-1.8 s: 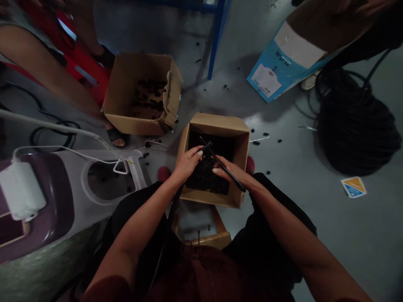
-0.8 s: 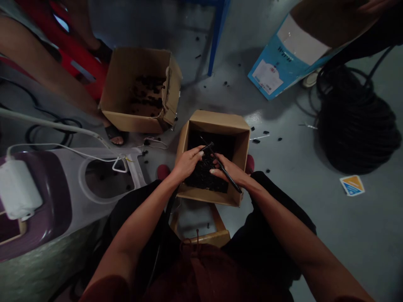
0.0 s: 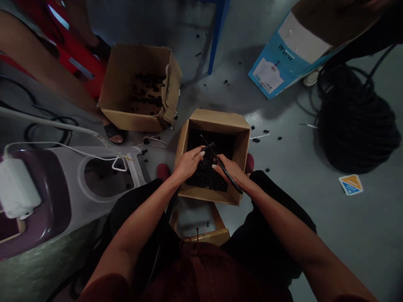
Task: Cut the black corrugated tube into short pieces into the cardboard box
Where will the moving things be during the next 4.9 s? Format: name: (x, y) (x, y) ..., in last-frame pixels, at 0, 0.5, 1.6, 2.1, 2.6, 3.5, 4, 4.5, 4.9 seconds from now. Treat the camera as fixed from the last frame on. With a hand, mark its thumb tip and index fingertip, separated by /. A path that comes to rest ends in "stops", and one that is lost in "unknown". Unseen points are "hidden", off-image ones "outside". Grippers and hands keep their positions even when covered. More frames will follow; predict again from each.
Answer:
black-handled scissors: (219, 162) (218, 161) (225, 156) (229, 146) (235, 142) (219, 158) stops
black corrugated tube: (205, 148) (205, 149) (207, 153) (212, 160) (216, 157) (201, 142) (204, 148) stops
left hand: (204, 152)/(209, 149) (204, 153)/(208, 149) (206, 156)/(209, 152) (213, 164)/(212, 150) (214, 161)/(217, 158) (201, 146)/(203, 141) (204, 152)/(208, 149) (203, 152)/(208, 149) (202, 152)/(207, 154)
right hand: (214, 166)/(213, 162) (216, 167)/(215, 164) (221, 163)/(220, 160) (218, 155)/(221, 149) (223, 151)/(227, 144) (212, 166)/(213, 157) (211, 170)/(212, 158) (214, 164)/(214, 161) (216, 166)/(215, 163)

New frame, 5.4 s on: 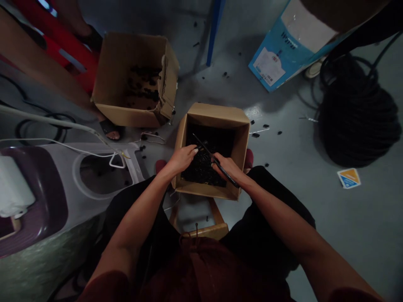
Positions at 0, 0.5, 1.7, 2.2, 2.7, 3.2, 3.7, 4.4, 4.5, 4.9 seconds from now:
black-handled scissors: (214, 159) (220, 151) (234, 136) (218, 151) (217, 152) (215, 152) (215, 153) stops
black corrugated tube: (198, 147) (201, 146) (210, 150) (196, 136) (198, 138) (199, 138) (200, 140) (199, 143) stops
left hand: (197, 150)/(200, 155) (199, 149)/(202, 152) (208, 152)/(212, 148) (196, 139)/(197, 134) (199, 142)/(202, 137) (199, 141)/(201, 138) (200, 144)/(205, 143) (201, 145)/(204, 146) stops
right hand: (214, 164)/(212, 162) (215, 157)/(215, 155) (220, 144)/(225, 138) (210, 157)/(212, 152) (209, 162)/(210, 154) (209, 164)/(208, 155) (209, 163)/(209, 155) (210, 160)/(212, 160) stops

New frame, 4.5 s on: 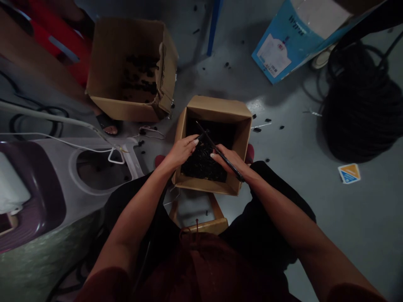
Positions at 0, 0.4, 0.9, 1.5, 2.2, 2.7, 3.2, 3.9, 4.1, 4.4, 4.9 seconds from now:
black-handled scissors: (217, 149) (217, 151) (224, 144) (233, 133) (233, 128) (217, 145) (216, 146) (217, 149) (217, 148) (217, 150) (217, 152)
black corrugated tube: (200, 138) (200, 139) (204, 141) (213, 150) (213, 145) (195, 129) (199, 132) (200, 133) (201, 134) (201, 135) (201, 139)
left hand: (200, 140)/(205, 141) (199, 142)/(203, 141) (202, 145)/(206, 142) (212, 156)/(217, 149) (210, 147)/(213, 145) (195, 132)/(199, 129) (198, 135)/(202, 134) (200, 135)/(204, 138) (201, 137)/(204, 141) (201, 138)/(203, 143) (200, 142)/(203, 146)
right hand: (211, 155)/(213, 155) (212, 156)/(215, 156) (218, 149)/(221, 151) (219, 143)/(225, 136) (221, 141)/(225, 131) (211, 156)/(211, 148) (210, 158)/(210, 148) (210, 159)/(210, 150) (210, 159)/(210, 150) (210, 157)/(211, 149) (213, 157)/(213, 156)

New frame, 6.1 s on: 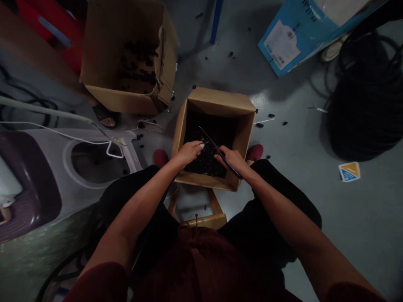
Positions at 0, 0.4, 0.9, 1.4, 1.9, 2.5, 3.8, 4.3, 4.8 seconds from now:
black-handled scissors: (219, 152) (229, 136) (237, 128) (238, 125) (221, 141) (218, 145) stops
black corrugated tube: (204, 143) (210, 143) (215, 148) (210, 136) (200, 126) (201, 127) (202, 128) (203, 129) (204, 133)
left hand: (204, 145)/(206, 149) (208, 149)/(212, 145) (213, 153)/(218, 152) (209, 139)/(212, 140) (200, 127)/(202, 135) (201, 128)/(199, 140) (202, 129)/(201, 141) (202, 131)/(205, 135) (203, 135)/(200, 145)
right hand: (217, 156)/(217, 155) (218, 143)/(222, 139) (222, 139)/(227, 131) (223, 136)/(227, 129) (214, 149)/(214, 145) (213, 153)/(211, 147) (213, 154)/(212, 148) (211, 153)/(214, 143) (211, 152)/(211, 146)

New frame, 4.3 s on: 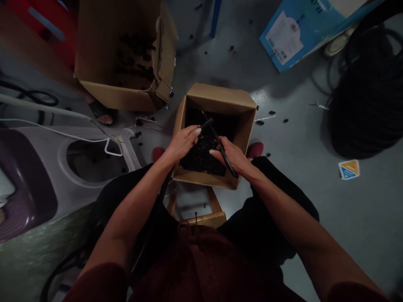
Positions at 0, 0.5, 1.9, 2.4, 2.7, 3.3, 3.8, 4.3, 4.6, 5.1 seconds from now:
black corrugated tube: (203, 127) (203, 131) (200, 136) (199, 139) (202, 134) (198, 122) (199, 124) (200, 125) (201, 127) (202, 130)
left hand: (202, 129)/(204, 133) (202, 133)/(200, 143) (198, 138)/(196, 146) (197, 140)/(194, 146) (198, 136)/(201, 140) (198, 128)/(199, 118) (200, 129)/(202, 121) (201, 131)/(204, 125) (201, 133)/(206, 128) (202, 136)/(208, 131)
right hand: (211, 152)/(213, 142) (210, 151)/(211, 145) (213, 155)/(211, 153) (213, 157)/(212, 156) (215, 151)/(215, 150) (216, 147)/(215, 143) stops

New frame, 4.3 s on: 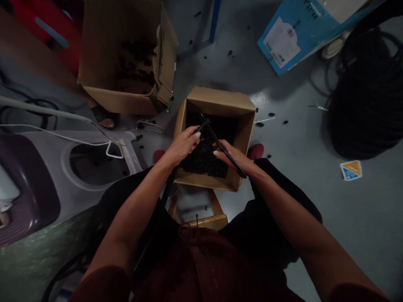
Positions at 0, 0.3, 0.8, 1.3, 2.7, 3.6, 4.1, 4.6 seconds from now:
black-handled scissors: (220, 145) (220, 146) (220, 147) (219, 147) (216, 155) (229, 133) (240, 126) (237, 127)
black corrugated tube: (200, 128) (201, 130) (203, 133) (204, 135) (201, 143) (209, 143) (214, 147) (207, 136)
left hand: (201, 134)/(205, 128) (201, 136)/(206, 131) (202, 139)/(208, 134) (203, 140)/(209, 137) (199, 146)/(201, 151) (208, 148)/(211, 139) (212, 152)/(215, 149) (207, 140)/(210, 143)
right hand: (214, 153)/(213, 145) (213, 153)/(212, 145) (213, 154)/(214, 144) (214, 153)/(214, 147) (216, 160)/(213, 157) (219, 139)/(221, 137) (225, 136)/(230, 130) (223, 135)/(227, 130)

